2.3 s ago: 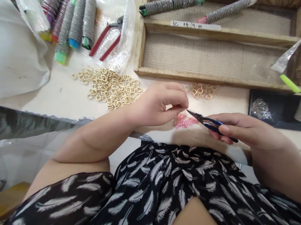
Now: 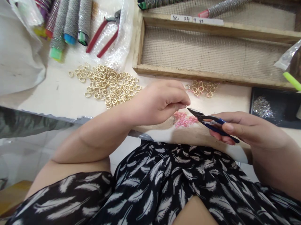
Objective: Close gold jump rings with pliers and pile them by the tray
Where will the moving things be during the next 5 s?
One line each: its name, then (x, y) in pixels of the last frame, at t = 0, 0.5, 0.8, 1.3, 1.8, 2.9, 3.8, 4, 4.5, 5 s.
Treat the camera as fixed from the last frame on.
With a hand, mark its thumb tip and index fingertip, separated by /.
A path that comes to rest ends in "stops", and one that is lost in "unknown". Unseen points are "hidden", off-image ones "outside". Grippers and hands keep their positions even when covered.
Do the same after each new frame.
left hand: (185, 103)/(189, 110) (184, 104)/(188, 112) (185, 107)/(190, 114) (185, 113)/(193, 120) (182, 112)/(186, 120) (183, 111)/(180, 118) (187, 104)/(180, 111) (187, 102)/(180, 110) (191, 96)/(191, 107) (185, 98)/(186, 103)
right hand: (217, 127)/(210, 135) (216, 127)/(212, 137) (219, 128)/(217, 140) (223, 132)/(216, 142) (221, 131)/(212, 140) (218, 129)/(213, 140) (217, 124)/(216, 138) (217, 122)/(211, 136) (222, 120)/(202, 126) (224, 120)/(204, 126)

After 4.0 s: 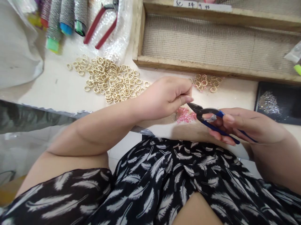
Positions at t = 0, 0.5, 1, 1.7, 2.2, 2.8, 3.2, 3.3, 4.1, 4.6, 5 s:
blue-handled pliers: (211, 119) (214, 116) (216, 115) (215, 115) (214, 114) (210, 112) (213, 111) (213, 111) (211, 111) stops
gold jump ring: hidden (191, 96) (189, 96) (189, 97) (190, 96) (192, 89) stops
left hand: (190, 96)/(182, 104) (195, 89)/(194, 101) (188, 91)/(189, 97) (185, 92)/(183, 100) (185, 91)/(182, 101) (184, 91)/(184, 99) (188, 86)/(186, 97) (188, 86)/(187, 97) (189, 90)/(186, 98) stops
right hand: (221, 117)/(214, 132) (227, 115)/(205, 122) (229, 115)/(207, 121) (228, 114)/(207, 121) (223, 115)/(211, 130) (218, 112)/(208, 127) (223, 110)/(211, 127) (222, 110)/(211, 127) (217, 112)/(212, 128) (216, 114)/(208, 124) (210, 114)/(206, 124)

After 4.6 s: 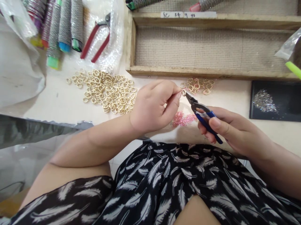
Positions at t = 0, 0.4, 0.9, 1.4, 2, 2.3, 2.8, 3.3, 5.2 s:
blue-handled pliers: (203, 114) (202, 115) (199, 111) (201, 109) (212, 105) (209, 108) (205, 112) (205, 114) (215, 105)
gold jump ring: (184, 92) (184, 93) (183, 88) (183, 86) (184, 90) (184, 89) (183, 89) (182, 92) hidden
left hand: (179, 95)/(176, 102) (178, 96)/(177, 103) (179, 93)/(176, 101) (176, 91)/(177, 99) (187, 91)/(178, 96) (189, 90)/(176, 94) (181, 93)/(173, 96) (183, 94)/(175, 97) unknown
right hand: (206, 119)/(201, 128) (201, 119)/(200, 128) (198, 117)/(199, 129) (206, 117)/(200, 125) (222, 115)/(207, 118) (216, 117)/(206, 125) (214, 119)/(205, 127) (213, 122)/(205, 130) (214, 119)/(202, 100)

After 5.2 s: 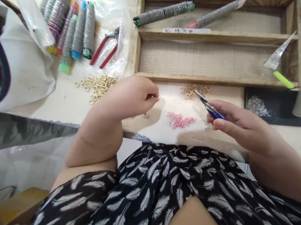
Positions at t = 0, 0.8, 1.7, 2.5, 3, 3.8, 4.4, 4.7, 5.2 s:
blue-handled pliers: (210, 109) (214, 120) (217, 125) (208, 121) (220, 109) (216, 110) stops
right hand: (210, 121)/(199, 104) (209, 129)/(205, 111) (216, 132)/(212, 115) (207, 128)/(205, 110) (215, 117)/(216, 98) (212, 122)/(205, 100) (209, 121)/(203, 100) (210, 122)/(204, 101) (211, 123)/(204, 99)

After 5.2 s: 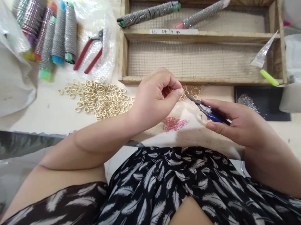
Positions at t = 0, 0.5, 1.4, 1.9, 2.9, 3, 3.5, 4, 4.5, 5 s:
left hand: (179, 89)/(176, 97) (179, 90)/(176, 97) (181, 93)/(183, 101) (181, 93)/(183, 102) (182, 93)/(184, 101) (181, 93)/(184, 101) (183, 94)/(184, 102) (184, 88)/(185, 89) (185, 90)/(191, 92) (184, 95)/(191, 93)
right hand: (203, 125)/(196, 100) (203, 124)/(196, 101) (204, 125)/(196, 104) (204, 125)/(197, 101) (203, 125)/(197, 102) (203, 125)/(197, 102) (204, 124)/(198, 101) (207, 120)/(201, 101) (205, 122)/(196, 106) (209, 125)/(209, 127)

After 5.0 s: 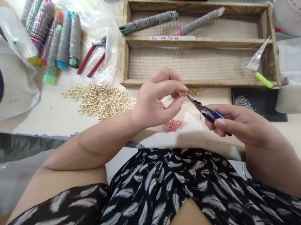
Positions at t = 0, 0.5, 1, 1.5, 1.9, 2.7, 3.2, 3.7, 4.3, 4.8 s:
blue-handled pliers: (206, 111) (209, 114) (208, 114) (209, 114) (208, 116) (207, 119) (208, 118) (204, 116) (201, 113) (200, 111)
gold jump ring: (183, 96) (184, 96) (184, 96) (184, 98) (184, 99) (183, 99) (184, 98) (183, 96) (182, 91) (183, 89)
left hand: (183, 97)/(188, 95) (181, 93)/(184, 97) (187, 102)/(194, 94) (182, 94)/(187, 96) (181, 97)/(190, 99) (180, 101)/(189, 100) (182, 94)/(185, 99) (182, 93)/(186, 98) (179, 91)/(182, 95) (180, 88)/(182, 94)
right hand: (206, 125)/(207, 128) (213, 126)/(211, 130) (209, 126)/(210, 129) (217, 123)/(213, 131) (217, 122)/(214, 134) (218, 122)/(211, 134) (218, 122)/(211, 136) (211, 120)/(209, 137) (205, 116)/(202, 130) (201, 113)/(200, 128)

